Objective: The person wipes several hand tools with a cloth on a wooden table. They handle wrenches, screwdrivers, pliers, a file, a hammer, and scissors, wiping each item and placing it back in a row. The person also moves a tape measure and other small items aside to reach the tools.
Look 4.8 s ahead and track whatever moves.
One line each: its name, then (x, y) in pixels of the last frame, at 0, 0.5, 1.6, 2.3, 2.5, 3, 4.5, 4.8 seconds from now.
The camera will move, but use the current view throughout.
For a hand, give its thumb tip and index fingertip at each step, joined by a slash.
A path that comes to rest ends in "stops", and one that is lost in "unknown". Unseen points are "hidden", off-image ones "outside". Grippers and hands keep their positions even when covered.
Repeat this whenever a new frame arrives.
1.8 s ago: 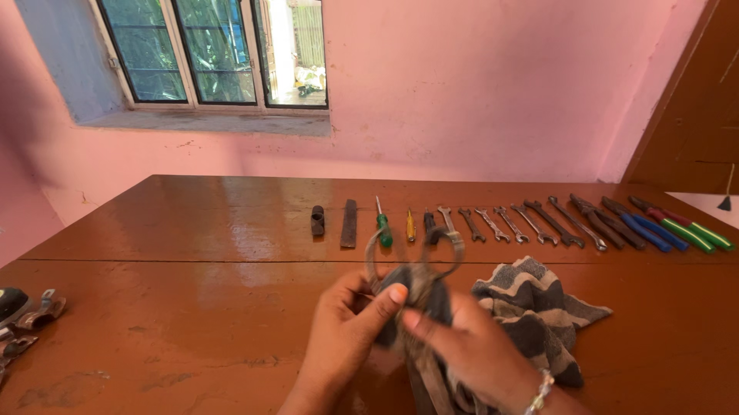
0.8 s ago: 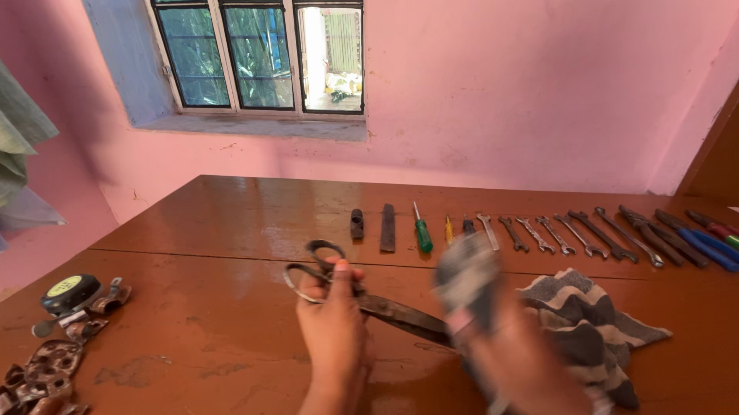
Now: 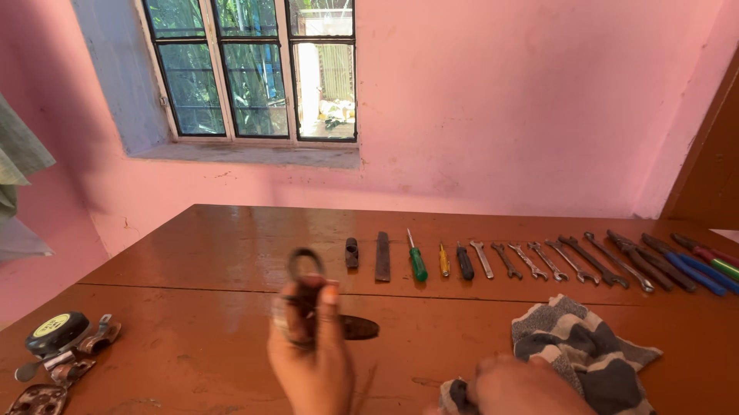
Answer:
metal scissors: (329, 323) (456, 343) (401, 323) (416, 329) (395, 322) (301, 267) (298, 246) (306, 248)
grey and beige striped cloth: (572, 363) (587, 367) (587, 367) (543, 376) (551, 363) (547, 334) stops
left hand: (329, 291)/(323, 281) (436, 358)/(439, 339) (398, 308)/(406, 307) (423, 331)/(420, 338) (404, 315)/(403, 325) (314, 259)/(324, 258) (284, 257)/(274, 249) (302, 254)/(295, 241)
right hand: (460, 401)/(488, 398) (434, 347)/(440, 321) (425, 402)/(459, 360) (535, 309)/(539, 316) (476, 371)/(484, 366) (322, 330)/(334, 275) (312, 264)/(329, 262) (480, 324)/(476, 265)

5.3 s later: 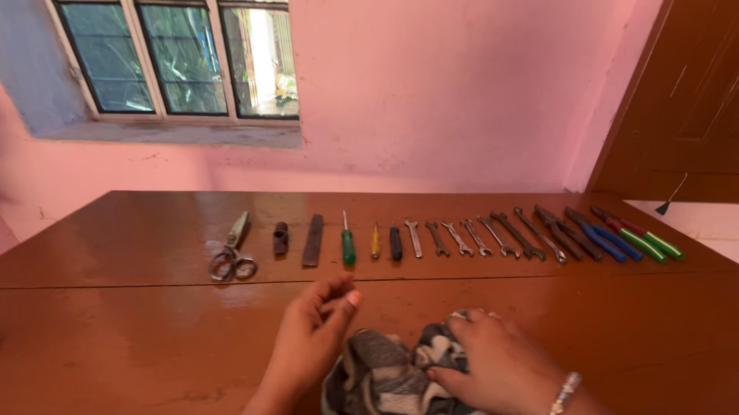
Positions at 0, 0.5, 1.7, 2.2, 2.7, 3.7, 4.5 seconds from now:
grey and beige striped cloth: (404, 371) hidden (127, 362) stops
left hand: (355, 300)/(353, 285) (422, 406)/(433, 365) outside/(125, 372) (307, 247)/(273, 193) (390, 214)/(335, 159) (409, 196)/(337, 120) (455, 271)/(397, 186)
right hand: (430, 376)/(451, 320) (440, 371)/(444, 365) (368, 324)/(367, 310) (577, 147)/(603, 119) (737, 112)/(732, 89) outside outside/(731, 102)

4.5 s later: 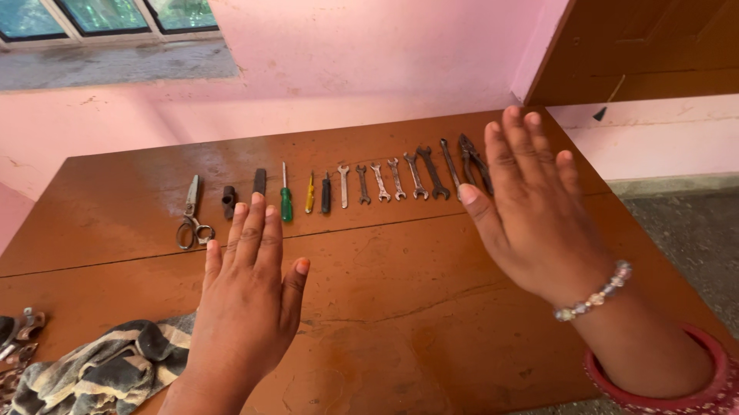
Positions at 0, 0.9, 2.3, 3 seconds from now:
left hand: (299, 261)/(266, 206) (323, 270)/(289, 221) (311, 267)/(280, 218) (312, 266)/(279, 218)
right hand: (468, 186)/(496, 122) (474, 223)/(486, 170) stops

